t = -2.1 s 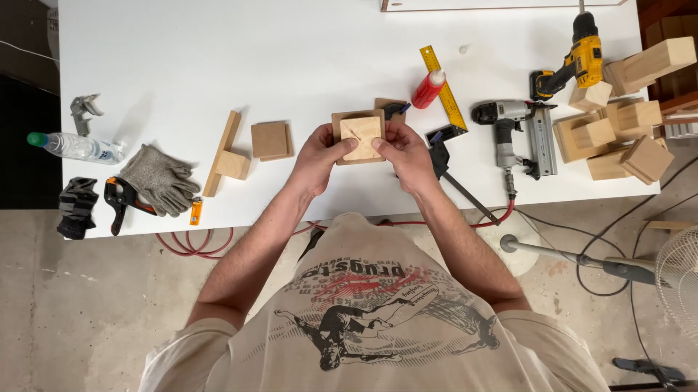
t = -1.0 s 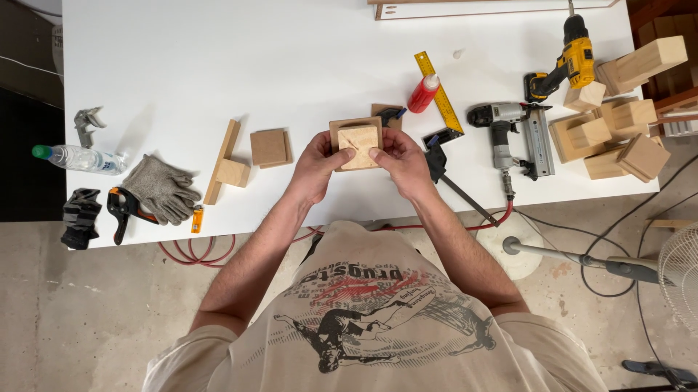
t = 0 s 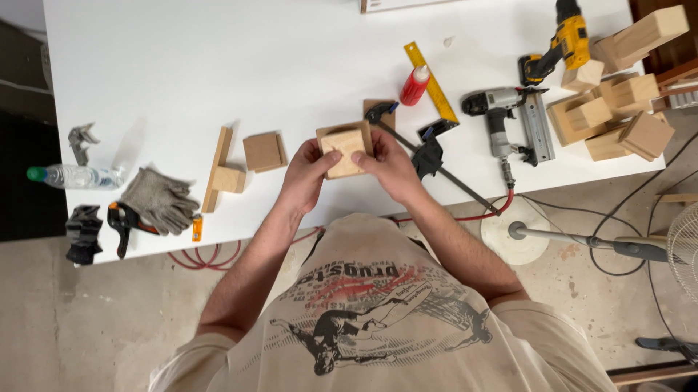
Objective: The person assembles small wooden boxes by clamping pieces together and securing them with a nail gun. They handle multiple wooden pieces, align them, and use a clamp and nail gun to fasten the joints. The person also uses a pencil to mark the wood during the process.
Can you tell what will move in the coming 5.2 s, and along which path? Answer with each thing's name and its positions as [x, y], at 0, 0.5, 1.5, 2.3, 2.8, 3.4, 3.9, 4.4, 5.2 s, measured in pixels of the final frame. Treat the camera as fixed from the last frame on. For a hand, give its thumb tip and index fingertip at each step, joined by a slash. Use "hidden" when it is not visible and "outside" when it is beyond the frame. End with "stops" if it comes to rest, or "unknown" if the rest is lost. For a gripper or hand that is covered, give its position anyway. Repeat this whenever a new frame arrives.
wooden block on square base plate: [345, 150] [345, 151] [344, 153] [306, 164] [269, 153] [296, 128] [307, 140] [310, 146] [302, 140]
black and blue bar clamp: [428, 159] [428, 159] [428, 159] [423, 152] [416, 153] [385, 168] [366, 159] [344, 156] [348, 151]
left hand: [343, 153]/[334, 141] [345, 150]/[334, 142] [345, 155]/[334, 144] [302, 168]/[294, 158] [260, 156]/[257, 147] [282, 119]/[288, 110] [302, 130]/[299, 125] [304, 134]/[305, 129] [296, 130]/[293, 124]
right hand: [349, 156]/[358, 136] [350, 152]/[359, 137] [350, 158]/[358, 141] [403, 151]/[446, 161] [404, 170]/[437, 163] [364, 192]/[361, 190] [349, 182]/[344, 165] [324, 181]/[343, 173] [324, 178]/[332, 153]

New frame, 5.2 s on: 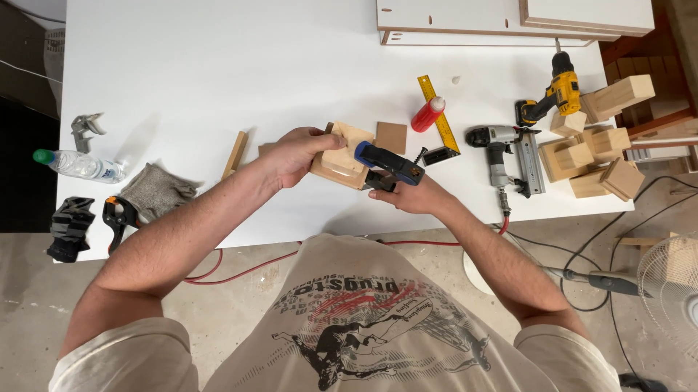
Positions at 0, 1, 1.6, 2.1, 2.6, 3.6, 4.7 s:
wooden block on square base plate: [344, 155] [351, 149] [353, 146] stops
black and blue bar clamp: [388, 169] [396, 152] [400, 155] [396, 157] [391, 150] stops
left hand: [346, 144]/[332, 140] [355, 137]/[341, 135] [359, 134]/[344, 131] [358, 135]/[343, 131] [353, 130]/[339, 127] [346, 129]/[336, 128] [351, 131]/[340, 128]
right hand: [361, 191]/[366, 170] [372, 186]/[388, 187] [377, 187]/[383, 176] [371, 185]/[385, 183] [368, 183]/[394, 187] [366, 195]/[379, 181] [373, 189]/[381, 173]

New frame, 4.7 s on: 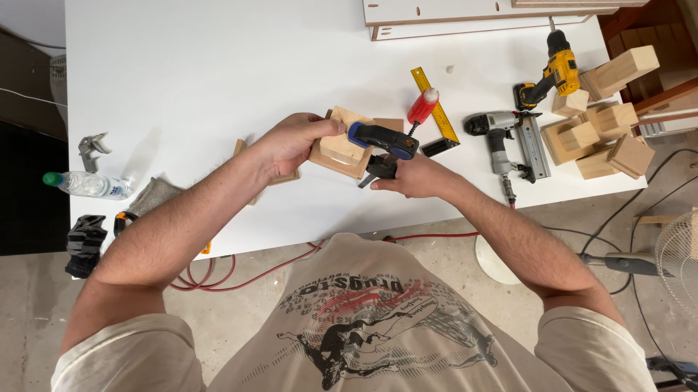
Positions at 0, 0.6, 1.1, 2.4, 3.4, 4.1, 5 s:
wooden block on square base plate: [342, 142] [341, 142] [341, 141] [368, 140] [374, 148] [392, 161] [388, 178]
black and blue bar clamp: [384, 147] [383, 149] [382, 147] [392, 181] [381, 194] [397, 210] [396, 231]
left hand: [343, 130]/[334, 128] [341, 130]/[331, 128] [339, 128]/[330, 127] [356, 168]/[337, 121] [349, 184]/[349, 129] [383, 179]/[364, 143] [386, 204]/[364, 162]
right hand: [371, 186]/[378, 170] [366, 181]/[376, 164] [366, 179]/[376, 165] [367, 203]/[376, 215] [395, 172]/[397, 118] [406, 184]/[406, 136] [397, 202]/[406, 158]

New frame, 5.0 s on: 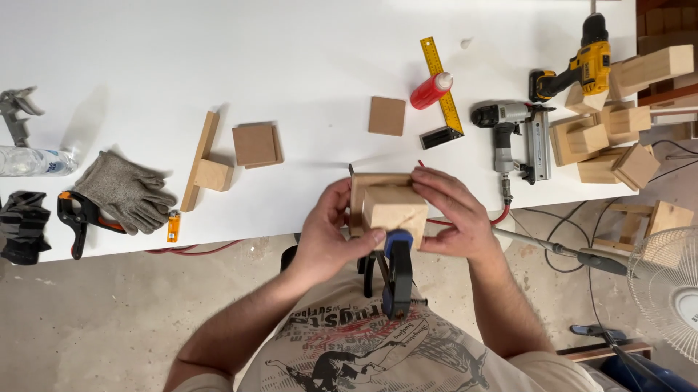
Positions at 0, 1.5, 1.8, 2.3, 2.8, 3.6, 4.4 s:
wooden block on square base plate: [389, 208] [386, 153] [389, 159] [393, 174] [397, 182] [390, 166] [365, 142]
black and blue bar clamp: [394, 274] [392, 209] [397, 213] [400, 231] [406, 241] [396, 221] [373, 195]
left hand: [385, 243]/[362, 183] [385, 159]/[367, 132] [389, 170]/[368, 137] [390, 191]/[368, 146] [395, 204]/[375, 158] [387, 182]/[365, 143] [363, 151]/[346, 125]
right hand: [397, 235]/[413, 187] [405, 176]/[412, 129] [404, 179]/[410, 136] [404, 196]/[414, 149] [409, 202]/[421, 158] [400, 189]/[410, 144] [398, 145]/[398, 114]

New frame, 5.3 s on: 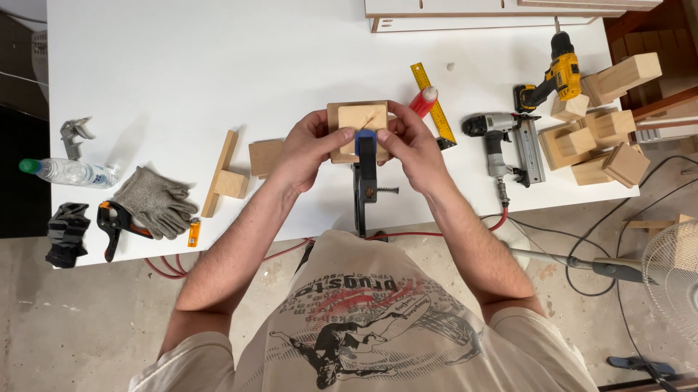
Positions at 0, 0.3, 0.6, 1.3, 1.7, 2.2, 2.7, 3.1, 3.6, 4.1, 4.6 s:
wooden block on square base plate: [359, 127] [362, 146] [357, 162] [345, 192] [313, 222] [195, 369] outside outside [112, 389] [384, 339] [414, 251]
black and blue bar clamp: [365, 174] [354, 203] [343, 216] [348, 151] [296, 177] outside outside outside outside outside [396, 305]
left hand: [358, 132]/[345, 115] [354, 173]/[347, 123] [341, 195]/[341, 134] [323, 220]/[331, 163] [297, 253]/[290, 197] outside/[169, 382] outside outside outside/[103, 379] [359, 390]/[367, 326] [401, 289]/[403, 235]
right hand: [378, 133]/[381, 107] [374, 178]/[378, 135] [364, 200]/[378, 151] [350, 220]/[370, 173] [331, 247]/[336, 193] [241, 367]/[189, 343] outside outside outside/[129, 369] [387, 382]/[405, 320] [416, 285]/[429, 241]

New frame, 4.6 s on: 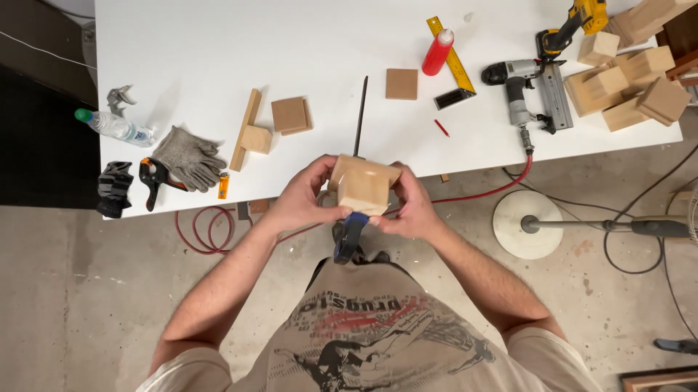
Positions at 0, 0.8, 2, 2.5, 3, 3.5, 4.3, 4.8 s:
wooden block on square base plate: [364, 185] [384, 103] [357, 113] [357, 106] [345, 131] [335, 182] [365, 180] [362, 181]
black and blue bar clamp: [348, 236] [362, 158] [353, 42] [343, 46] [318, 95] [297, 195] [342, 207] [340, 209]
left hand: [348, 217]/[350, 166] [347, 121]/[351, 103] [344, 107]/[357, 119] [351, 113]/[343, 102] [348, 134]/[335, 130] [342, 184]/[332, 188] [371, 180]/[366, 189] [368, 180]/[363, 189]
right hand: [370, 220]/[383, 178] [399, 131]/[408, 102] [378, 129]/[365, 105] [395, 106]/[386, 93] [353, 133]/[353, 123] [339, 176]/[331, 168] [367, 172]/[362, 169] [361, 175]/[359, 171]

